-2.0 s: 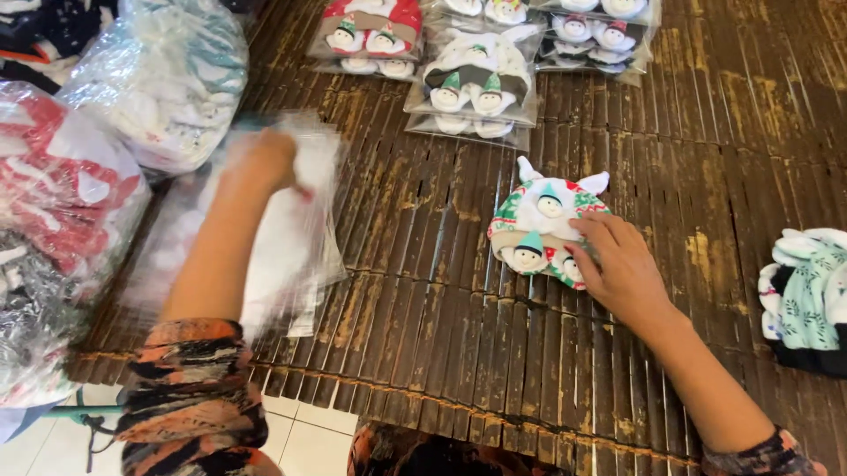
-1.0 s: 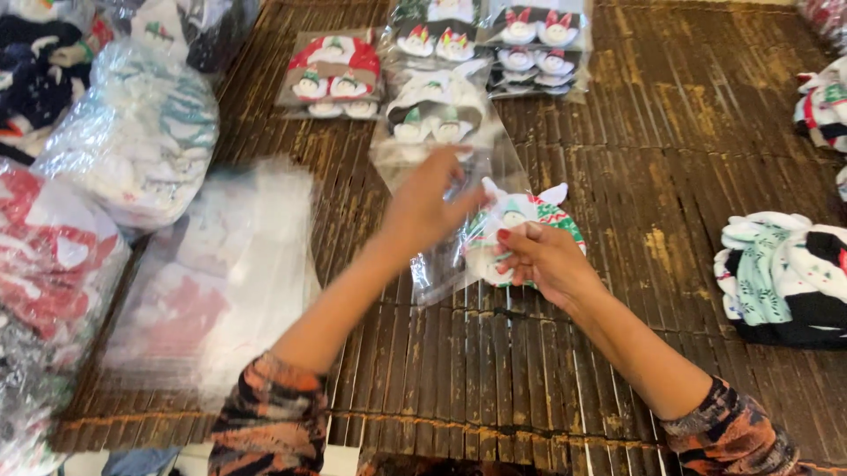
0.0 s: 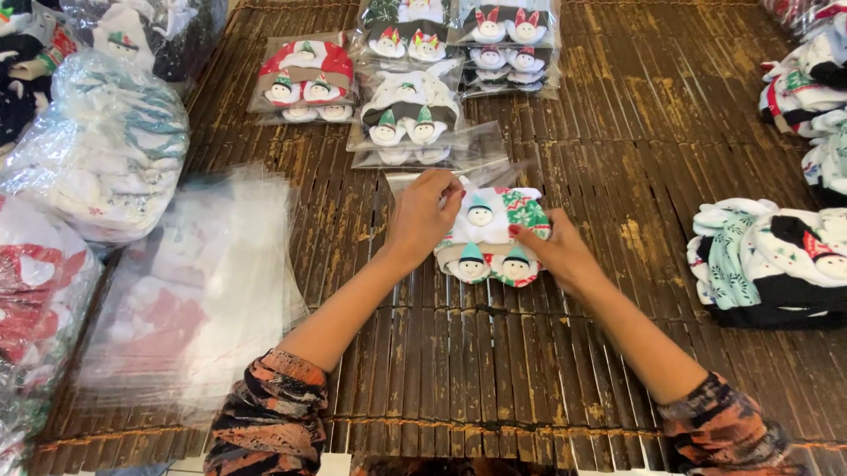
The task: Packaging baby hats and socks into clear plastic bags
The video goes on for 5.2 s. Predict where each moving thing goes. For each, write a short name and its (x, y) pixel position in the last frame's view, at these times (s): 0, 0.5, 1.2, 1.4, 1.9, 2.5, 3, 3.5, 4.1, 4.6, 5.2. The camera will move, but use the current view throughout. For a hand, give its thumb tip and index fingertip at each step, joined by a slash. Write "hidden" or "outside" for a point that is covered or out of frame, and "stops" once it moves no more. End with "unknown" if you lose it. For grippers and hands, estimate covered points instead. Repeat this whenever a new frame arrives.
green and red patterned baby hat with matching socks: (492, 234) (536, 279) (527, 278) (523, 267) (541, 233) (506, 259) (505, 242) (506, 238) (498, 259) (490, 238) (486, 225)
clear plastic bag: (457, 172) (456, 201) (475, 210) (446, 199) (436, 205) (423, 199) (407, 206) (427, 207) (438, 230) (456, 205) (466, 206)
left hand: (459, 195)/(458, 193) (503, 236)/(499, 233) (505, 255)/(502, 250) (473, 229)/(469, 231) (485, 245)/(488, 232) (471, 202)/(469, 201) (475, 220)/(489, 205) (500, 234)/(516, 219) (498, 264)/(501, 225) (507, 272)/(531, 241) (504, 269)/(531, 239)
right hand: (514, 227)/(532, 219) (555, 256)/(562, 230) (516, 319)/(524, 274) (540, 300)/(536, 270) (556, 278)/(557, 237) (526, 287)/(525, 266) (516, 263)/(510, 236) (515, 264)/(514, 235) (543, 253)/(556, 241) (533, 253)/(529, 239) (537, 245)/(537, 241)

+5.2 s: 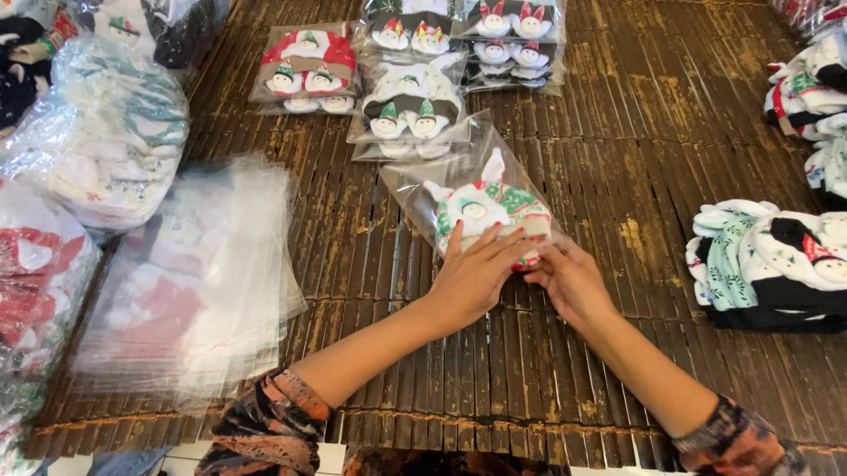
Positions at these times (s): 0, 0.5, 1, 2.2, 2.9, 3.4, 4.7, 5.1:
green and red patterned baby hat with matching socks: (490, 222) (492, 245) (490, 265) (491, 236) (481, 222) (484, 224) (488, 213) (484, 219)
clear plastic bag: (470, 202) (476, 223) (482, 243) (494, 236) (482, 239) (485, 239) (488, 213) (484, 219)
left hand: (506, 267)/(535, 237) (508, 297)/(534, 281) (473, 344)/(473, 262) (482, 286)/(502, 246) (474, 356)/(494, 281) (440, 268)/(435, 275) (417, 249)/(432, 244) (425, 275)/(430, 258)
right hand: (541, 244)/(541, 239) (549, 299)/(593, 251) (523, 327)/(529, 265) (483, 298)/(476, 273) (485, 323)/(466, 267) (564, 251)/(558, 263) (570, 238)/(564, 239) (554, 256)/(548, 260)

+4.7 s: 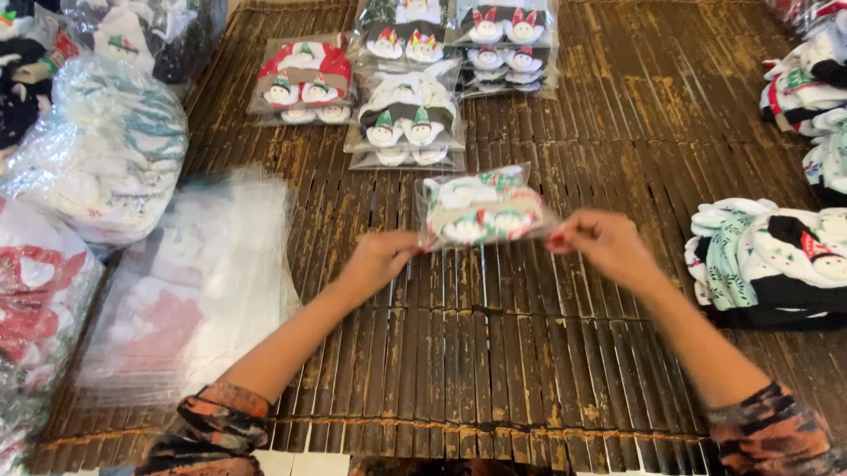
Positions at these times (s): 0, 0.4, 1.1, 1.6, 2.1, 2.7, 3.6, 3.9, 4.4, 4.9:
green and red patterned baby hat with matching socks: (483, 212) (479, 218) (491, 205) (398, 62) (398, 70) stops
clear plastic bag: (483, 212) (479, 218) (491, 205) (399, 62) (399, 71) stops
white baby hat with ears and black brim: (783, 267) (783, 267) (783, 267) (783, 267) (783, 267) (803, 261) (624, 204) (527, 259) (492, 254) (485, 256)
white baby sock with red-hatted face: (813, 249) (813, 249) hidden hidden hidden hidden hidden (496, 284) (461, 255) (451, 257)
white baby sock with red-hatted face: hidden hidden hidden hidden hidden hidden hidden (554, 239) (518, 244) (571, 218)
left hand: (414, 248)/(429, 244) (422, 275)/(427, 258) (453, 228)/(440, 197) (362, 87)/(364, 66) (366, 90)/(353, 61) (448, 224)/(457, 216) (495, 228)/(519, 248) (494, 252)/(491, 243) (467, 248)/(461, 213) (429, 220)/(432, 214)
right hand: (567, 235)/(561, 236) (551, 254)/(546, 258) (545, 227)/(557, 200) (446, 84)/(453, 58) (458, 101)/(471, 78) (747, 282)/(799, 218) (615, 227)/(633, 199) (501, 291)/(489, 260) (527, 239)/(540, 227) (577, 203)/(581, 189)

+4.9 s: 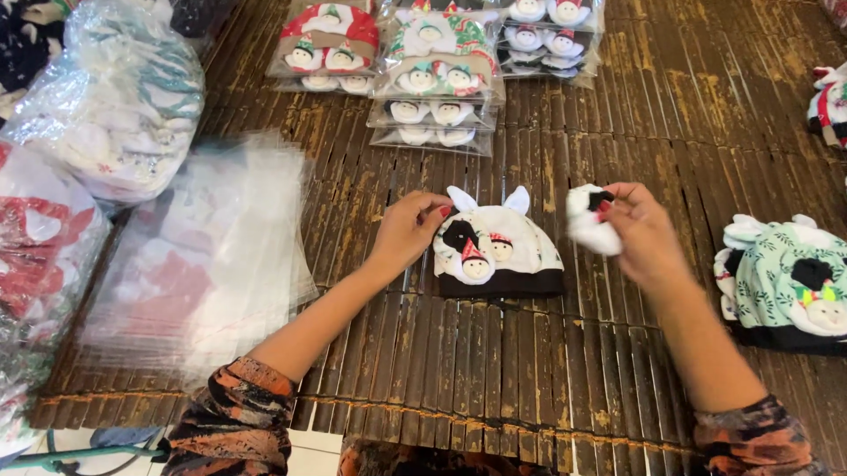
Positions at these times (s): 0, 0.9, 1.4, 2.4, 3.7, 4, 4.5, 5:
white baby hat with ears and black brim: (500, 251) (481, 253) (481, 253) (495, 243) (494, 233) (493, 229) (495, 234) (496, 240)
white baby sock with red-hatted face: (466, 250) (490, 233) (500, 240) (538, 242) (485, 278) stops
white baby sock with red-hatted face: (594, 218) (584, 234) stops
left hand: (446, 210)/(449, 204) (490, 211)/(489, 186) (480, 195)/(478, 179) (477, 260)/(471, 258) (469, 262)/(476, 255) (468, 258)/(477, 250) (455, 286)/(458, 283) (459, 286)/(455, 280)
right hand: (600, 203)/(606, 188) (503, 256)/(527, 228) (517, 250)/(514, 236) (529, 246)/(534, 213) (495, 285)/(497, 262) (489, 279)/(490, 270) (492, 262)/(494, 259) (602, 219)/(591, 206)

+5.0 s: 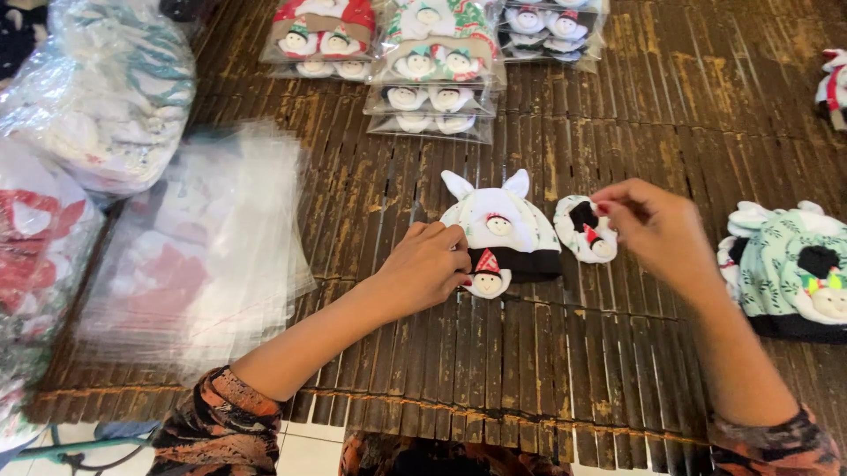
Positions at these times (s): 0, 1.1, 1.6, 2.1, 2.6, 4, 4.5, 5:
white baby hat with ears and black brim: (500, 233) (493, 227) (498, 225) (534, 200) (534, 200) (500, 209) stops
white baby sock with red-hatted face: (586, 229) (564, 232) (546, 263) (567, 244) (574, 198) (543, 255) (541, 256) (513, 218)
left hand: (462, 279)/(458, 273) (523, 249)/(518, 247) (529, 250)/(528, 247) (598, 450)/(636, 449) unknown
right hand: (609, 211)/(599, 199) (575, 242)/(572, 251) (534, 274)/(531, 263) (574, 247)/(574, 237) (568, 200)/(571, 191) (549, 246)/(554, 244) (554, 245)/(555, 243) (489, 278)/(489, 268)

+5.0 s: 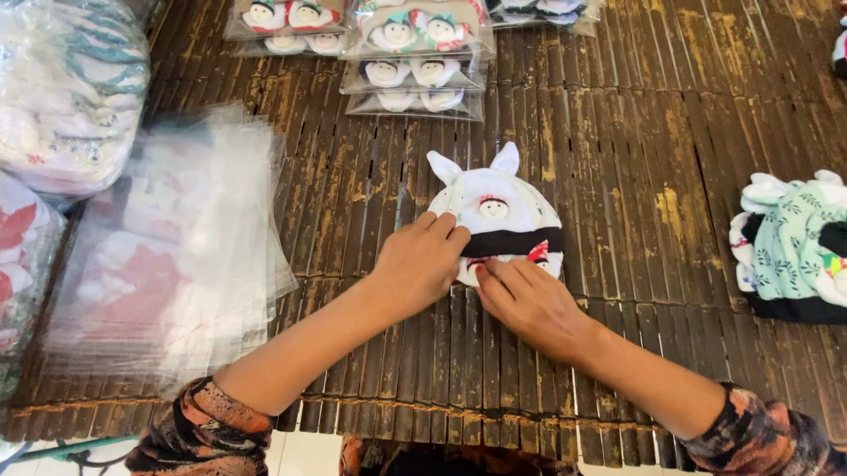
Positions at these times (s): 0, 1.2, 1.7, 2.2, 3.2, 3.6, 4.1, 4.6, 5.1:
white baby hat with ears and black brim: (495, 214) (469, 186) (462, 164) (478, 185) (495, 212) (491, 211) (493, 211) (483, 220) (486, 226)
white baby sock with red-hatted face: (476, 271) (451, 248) (446, 231) (467, 241) (483, 268) (476, 269) (478, 265) (471, 273) (471, 273)
white baby sock with red-hatted face: (543, 260) (543, 260) (543, 260) (518, 239) (531, 267) (527, 267) (514, 269) (507, 273) (526, 276)
clear plastic bag: hidden hidden hidden hidden hidden hidden (192, 249) (189, 250) (264, 222)
left hand: (447, 257)/(455, 238) (435, 230)/(446, 227) (428, 217)/(443, 206) (452, 234)/(458, 222) (468, 291)/(462, 269) (461, 282)/(462, 257) (471, 241)/(461, 231) (218, 229)/(182, 221) (284, 172)/(274, 168)

